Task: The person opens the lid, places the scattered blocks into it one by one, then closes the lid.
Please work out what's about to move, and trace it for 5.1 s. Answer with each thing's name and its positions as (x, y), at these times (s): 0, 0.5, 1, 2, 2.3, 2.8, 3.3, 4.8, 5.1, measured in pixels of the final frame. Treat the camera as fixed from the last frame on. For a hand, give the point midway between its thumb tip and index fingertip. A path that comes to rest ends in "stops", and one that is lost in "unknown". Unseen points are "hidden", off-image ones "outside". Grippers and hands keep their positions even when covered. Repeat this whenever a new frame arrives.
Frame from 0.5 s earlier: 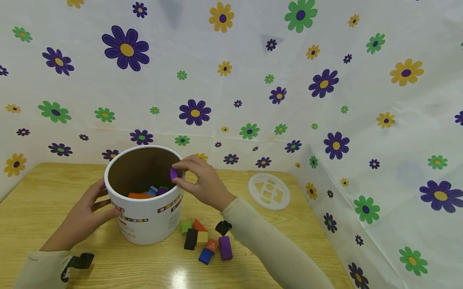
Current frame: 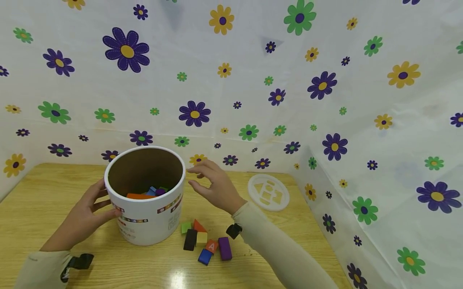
purple rectangular block: (224, 248) (224, 248) (225, 249) (227, 237) (229, 234) (229, 234) (229, 234) (233, 223) (234, 221)
right hand: (192, 177) (223, 212) (222, 234) (226, 225) (228, 223) (229, 223) (227, 222) (232, 212) (237, 211)

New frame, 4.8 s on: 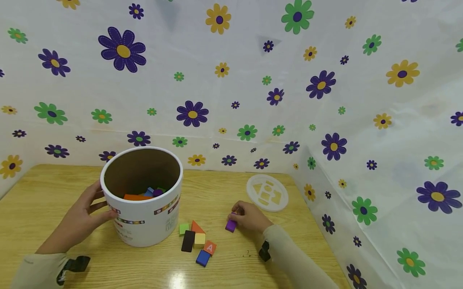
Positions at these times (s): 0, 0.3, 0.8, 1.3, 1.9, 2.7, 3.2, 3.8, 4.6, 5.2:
purple rectangular block: (231, 224) (232, 222) (226, 216) (225, 209) (223, 183) (194, 164) (178, 164) (167, 167) hidden hidden
left hand: (121, 191) (121, 191) (120, 191) (120, 191) (120, 191) (121, 190) (115, 186) (127, 182) stops
right hand: (231, 212) (236, 211) (233, 214) (232, 209) (230, 183) (203, 164) (188, 164) (178, 167) (167, 170) (183, 169)

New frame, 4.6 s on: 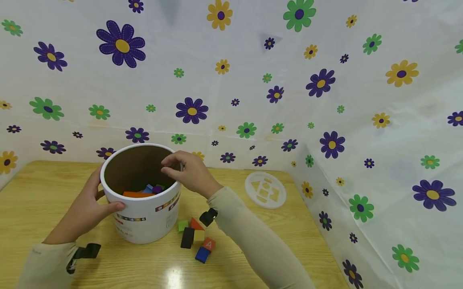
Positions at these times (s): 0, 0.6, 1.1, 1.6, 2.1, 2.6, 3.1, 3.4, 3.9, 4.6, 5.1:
orange cube with letter A: (209, 244) (209, 244) (209, 244) (209, 244) (210, 241) (215, 234) (222, 214) (226, 202) (229, 197) (229, 183) (224, 176)
right hand: (166, 167) (183, 167) (210, 220) (210, 242) (213, 238) (217, 231) (224, 212) (228, 202) (231, 196) (232, 183) (227, 176)

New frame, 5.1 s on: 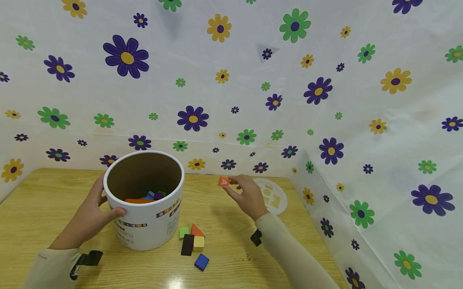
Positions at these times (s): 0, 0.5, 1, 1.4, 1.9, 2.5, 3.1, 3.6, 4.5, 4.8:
orange cube with letter A: (224, 181) (215, 175) (199, 175) (187, 170) (171, 170) (160, 164) (156, 168) hidden hidden hidden
right hand: (227, 182) (218, 176) (203, 175) (192, 171) (178, 170) (167, 165) (164, 169) (164, 170) (173, 170) (186, 173)

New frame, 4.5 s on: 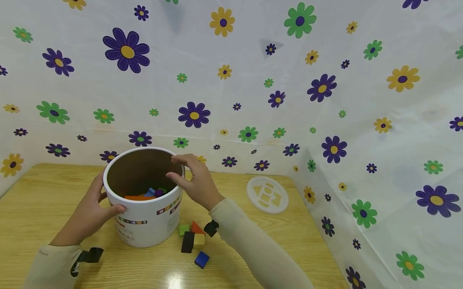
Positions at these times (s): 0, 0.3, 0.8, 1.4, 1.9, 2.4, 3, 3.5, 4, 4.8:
yellow cube: (199, 241) (199, 241) (199, 241) (199, 241) (199, 241) (199, 239) (201, 236) (201, 234) (206, 229) (216, 211)
right hand: (174, 167) (187, 170) (198, 201) (206, 227) (206, 236) (204, 235) (205, 232) (204, 230) (209, 226) (218, 208)

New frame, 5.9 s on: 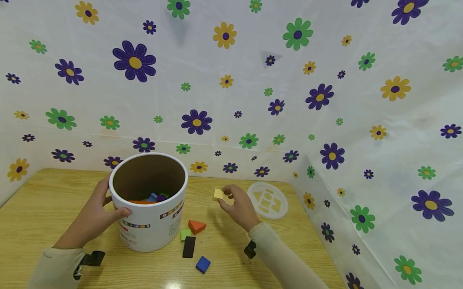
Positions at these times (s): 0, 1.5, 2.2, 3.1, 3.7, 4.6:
yellow cube: (218, 194) (210, 184) (185, 169) (165, 174) (159, 198) (159, 198)
right hand: (222, 194) (214, 184) (192, 170) (174, 174) (174, 175) (204, 218)

